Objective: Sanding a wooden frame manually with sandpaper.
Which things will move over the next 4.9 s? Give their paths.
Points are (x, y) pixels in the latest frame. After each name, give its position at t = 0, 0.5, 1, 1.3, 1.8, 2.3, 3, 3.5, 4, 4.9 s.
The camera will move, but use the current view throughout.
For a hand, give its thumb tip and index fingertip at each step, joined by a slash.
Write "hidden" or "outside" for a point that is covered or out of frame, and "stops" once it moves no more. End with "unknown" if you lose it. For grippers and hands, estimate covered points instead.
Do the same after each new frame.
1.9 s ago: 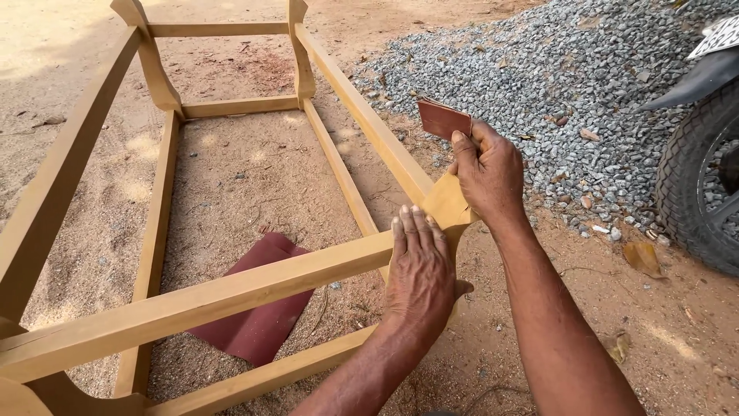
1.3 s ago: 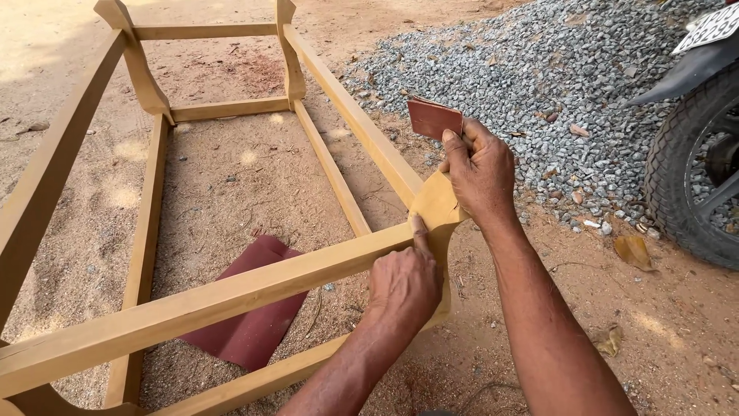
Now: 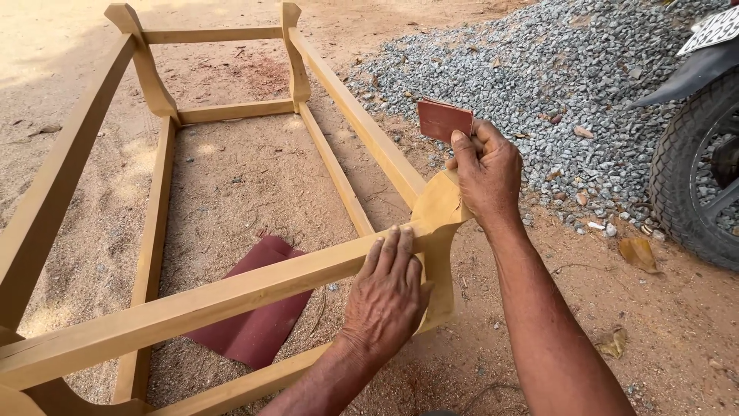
small folded reddish sandpaper piece: (446, 121) (449, 128) (493, 170) (434, 242) (411, 244) (411, 239) (413, 246) (404, 233) (417, 250) (410, 247)
left hand: (432, 282)/(405, 253) (440, 291)/(412, 256) (362, 276)/(322, 258) (366, 277)/(323, 263) stops
right hand: (458, 134)/(455, 128) (460, 139)/(478, 99) (484, 183)/(502, 163) (435, 254)/(437, 235) (430, 258)/(423, 229) (441, 260)/(430, 228) (443, 265)/(428, 229) (438, 252)/(423, 226) (445, 262)/(427, 230) (432, 256)/(419, 223)

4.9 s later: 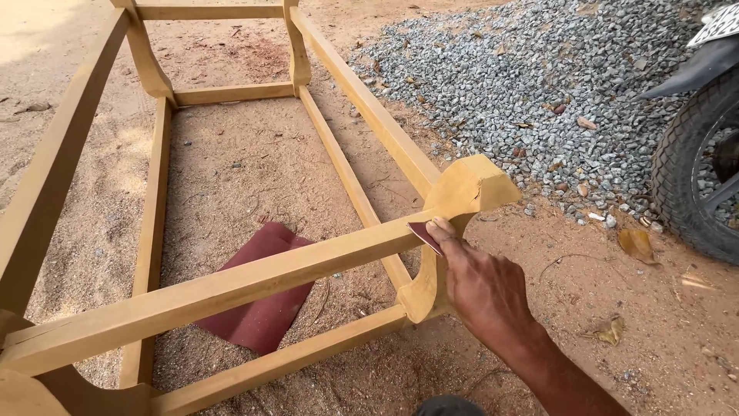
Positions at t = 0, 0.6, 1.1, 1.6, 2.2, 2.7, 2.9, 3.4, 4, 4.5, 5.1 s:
small folded reddish sandpaper piece: (426, 236) (423, 234) (410, 222) (426, 236) (433, 237) (418, 220) (425, 234) (408, 229) (404, 226) (413, 217) (428, 227)
right hand: (448, 245)/(434, 212) (452, 246)/(440, 215) (445, 238)/(428, 213) (459, 249)/(440, 220) (464, 246)/(443, 216) (452, 243)/(438, 218) (456, 246)/(439, 219) (437, 242)/(431, 218) (439, 245)/(427, 216) (443, 238)/(429, 211) (454, 138)/(454, 127)

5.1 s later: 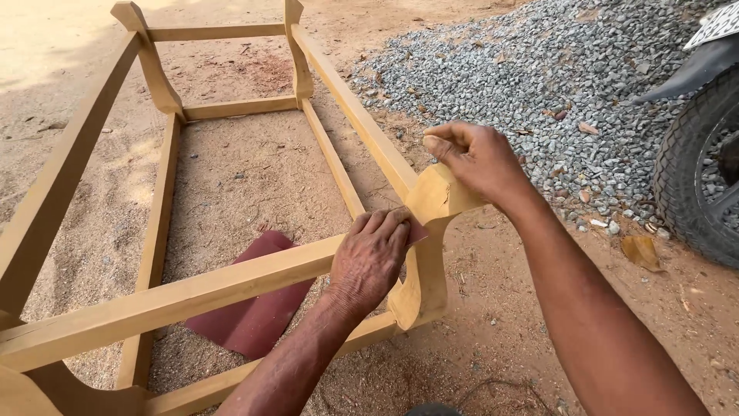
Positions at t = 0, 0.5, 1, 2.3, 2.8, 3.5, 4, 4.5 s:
small folded reddish sandpaper piece: (409, 232) (388, 216) (381, 217) (375, 216) (373, 203) (375, 210) (373, 200) (374, 207)
left hand: (403, 247)/(403, 220) (411, 250)/(408, 221) (404, 252)/(402, 211) (422, 281)/(401, 213) (428, 292)/(400, 209) (439, 290)/(402, 211) (428, 287)/(397, 206) (424, 298)/(396, 208)
right hand: (431, 146)/(433, 136) (421, 151)/(427, 154) (420, 150)/(426, 154) (414, 140)/(429, 162) (414, 139)/(432, 165) (415, 134)/(430, 163) (417, 137)/(435, 169) (423, 135)/(430, 159)

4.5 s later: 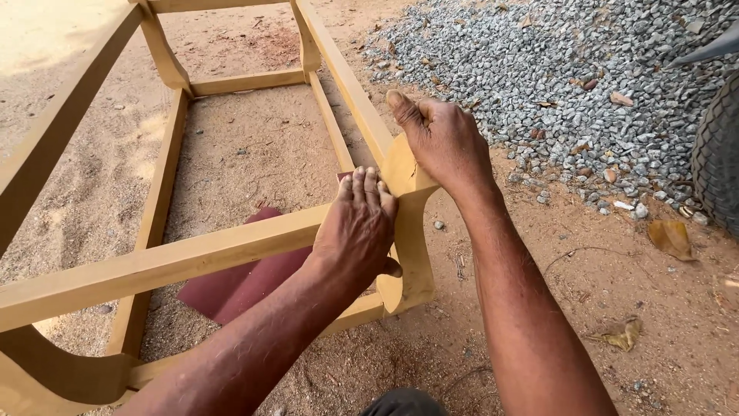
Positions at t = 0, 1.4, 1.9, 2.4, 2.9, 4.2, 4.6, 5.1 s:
left hand: (400, 275)/(373, 179) (407, 275)/(377, 177) (405, 261)/(376, 175) (405, 266)/(378, 179) (407, 261)/(379, 178) (406, 268)/(382, 180) (404, 268)/(380, 183) (408, 262)/(383, 178)
right hand: (396, 96)/(412, 126) (394, 94)/(405, 131) (393, 95)/(407, 131) (395, 91)/(406, 130) (388, 104)/(407, 137) (380, 127)/(406, 141) stops

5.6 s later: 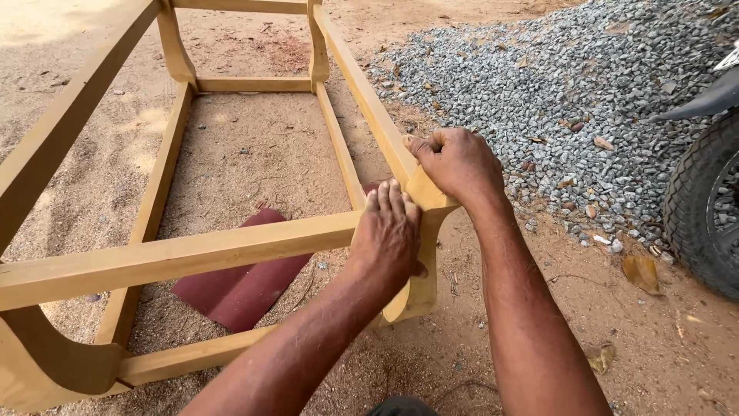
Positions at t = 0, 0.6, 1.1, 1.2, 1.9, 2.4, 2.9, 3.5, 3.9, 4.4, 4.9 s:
right hand: (409, 147)/(428, 160) (408, 142)/(428, 159) (409, 141)/(432, 161) (407, 140)/(431, 163) (408, 136)/(431, 163) (407, 135)/(432, 165) (408, 133)/(431, 161) stops

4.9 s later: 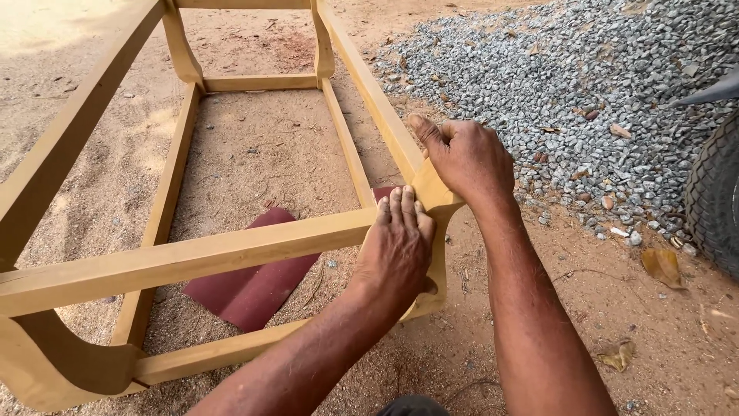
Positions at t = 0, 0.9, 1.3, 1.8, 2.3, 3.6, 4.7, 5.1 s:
small folded reddish sandpaper piece: (386, 194) (384, 193) (384, 195) (385, 198) (379, 186) (378, 187) (393, 190) (401, 137)
left hand: (431, 293)/(410, 200) (428, 285)/(411, 196) (426, 279)/(406, 195) (435, 297)/(410, 205) (437, 282)/(408, 197) (441, 281)/(408, 198) (403, 199)/(389, 194) (377, 130)/(374, 127)
right hand: (412, 124)/(433, 156) (413, 118)/(438, 155) (414, 119)/(438, 157) (416, 121)/(441, 161) (416, 120)/(440, 161) (420, 120)/(443, 161) (421, 123)/(443, 158) (408, 157)/(414, 145)

